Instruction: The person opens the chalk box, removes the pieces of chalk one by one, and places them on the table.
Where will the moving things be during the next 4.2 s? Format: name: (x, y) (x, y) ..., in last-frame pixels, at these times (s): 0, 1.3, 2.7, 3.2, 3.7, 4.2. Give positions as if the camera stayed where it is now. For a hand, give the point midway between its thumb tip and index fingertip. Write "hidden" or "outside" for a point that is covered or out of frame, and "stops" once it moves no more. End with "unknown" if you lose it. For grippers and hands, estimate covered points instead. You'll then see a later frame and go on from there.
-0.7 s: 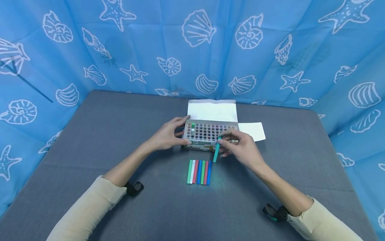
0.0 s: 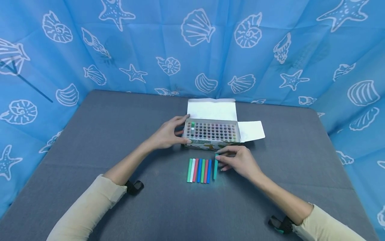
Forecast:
right hand: (220, 157) (219, 158) (209, 125) (201, 122) (197, 124) (196, 125)

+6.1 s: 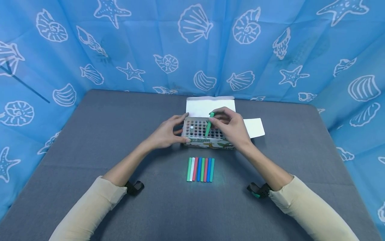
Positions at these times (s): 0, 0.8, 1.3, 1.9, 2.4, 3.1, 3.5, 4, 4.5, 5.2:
green chalk stick: (209, 125) (221, 145) (222, 157) (219, 168) (216, 170) stops
right hand: (214, 117) (226, 137) (225, 149) (222, 158) (222, 159) (223, 150) (219, 137) (209, 127) (201, 123) (195, 129)

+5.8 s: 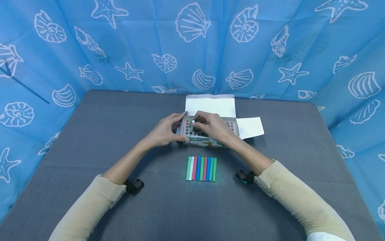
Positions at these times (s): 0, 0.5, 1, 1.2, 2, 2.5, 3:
white chalk stick: (192, 125) (194, 122) (199, 119) (203, 122) (220, 141) (220, 155) (219, 167)
right hand: (195, 124) (198, 117) (204, 113) (208, 114) (225, 131) (225, 145) (224, 156)

